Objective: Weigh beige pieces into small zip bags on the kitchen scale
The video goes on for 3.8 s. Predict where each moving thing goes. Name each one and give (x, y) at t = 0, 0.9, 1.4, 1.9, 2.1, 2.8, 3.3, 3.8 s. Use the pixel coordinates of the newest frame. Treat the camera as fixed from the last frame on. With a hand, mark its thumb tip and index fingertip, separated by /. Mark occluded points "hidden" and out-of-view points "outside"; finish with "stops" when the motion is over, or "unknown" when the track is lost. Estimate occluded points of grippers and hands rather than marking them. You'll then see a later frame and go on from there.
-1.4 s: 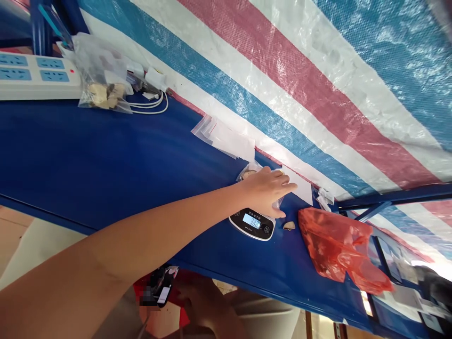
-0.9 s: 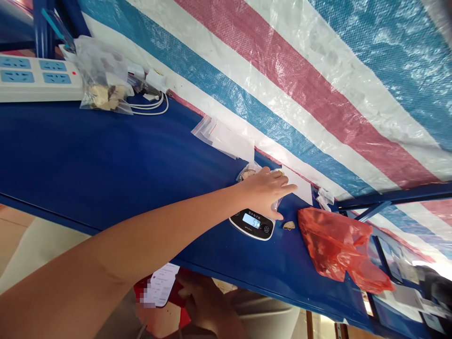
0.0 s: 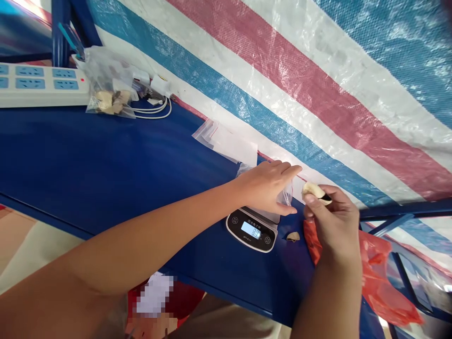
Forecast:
clear zip bag of beige pieces: (263, 186) (261, 187) (261, 187) (280, 182) (275, 184) (273, 178) (267, 198) (267, 198)
left hand: (292, 207)/(301, 174) (283, 198)/(302, 179) (290, 212)/(316, 169) (279, 162)/(269, 177) (281, 179)/(274, 178) (280, 176)/(271, 171) (240, 146)/(230, 152) (242, 157)/(226, 159)
right hand: (300, 195)/(310, 190) (283, 193)/(285, 192) (285, 192)/(278, 194) (322, 189)/(308, 190) (313, 188)/(303, 194) (309, 189)/(300, 196) (316, 189)/(316, 205) (322, 189)/(331, 214)

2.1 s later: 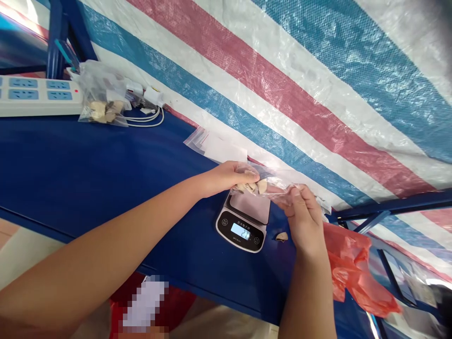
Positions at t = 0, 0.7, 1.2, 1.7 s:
clear zip bag of beige pieces: (263, 186) (261, 181) (256, 200) (256, 200)
left hand: (266, 180)/(260, 180) (265, 178)/(258, 174) (230, 152)/(220, 157) (232, 162)/(216, 164)
right hand: (294, 188)/(287, 194) (291, 189)/(284, 196) (301, 190)/(301, 205) (306, 190)/(314, 212)

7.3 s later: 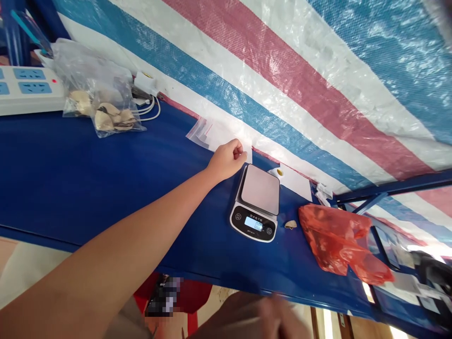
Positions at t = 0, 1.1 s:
right hand: (260, 288)/(253, 280) (358, 253)/(353, 244)

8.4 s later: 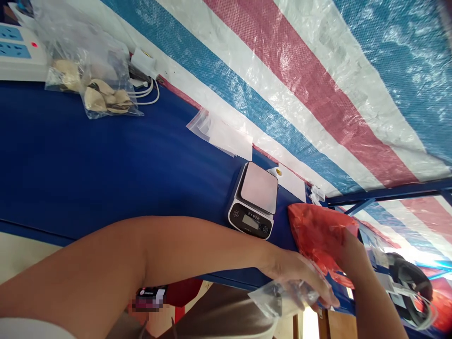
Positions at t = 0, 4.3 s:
clear zip bag of beige pieces: (286, 296) (306, 277)
red plastic bag: (319, 235) (369, 248)
left hand: (322, 316)/(332, 304) (358, 316)/(340, 278)
right hand: (325, 237)/(331, 238) (404, 262)/(387, 262)

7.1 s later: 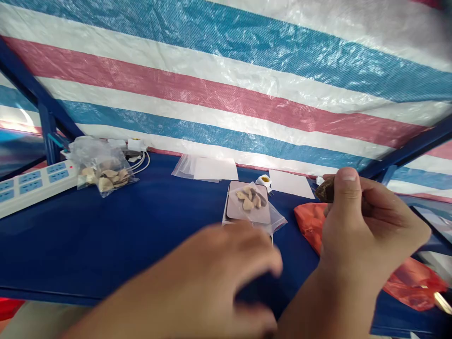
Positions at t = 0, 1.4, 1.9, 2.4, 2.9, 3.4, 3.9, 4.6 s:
clear zip bag of beige pieces: (253, 204) (253, 204) (253, 204) (253, 204) (253, 204) (253, 204) (252, 200) (248, 196)
beige piece with dark rind: (326, 190) hidden (310, 209) (301, 210) hidden hidden hidden hidden
left hand: outside/(290, 307) (300, 285)/(308, 264) (203, 165)/(203, 174) (212, 170)/(209, 179) (215, 171)/(209, 181) stops

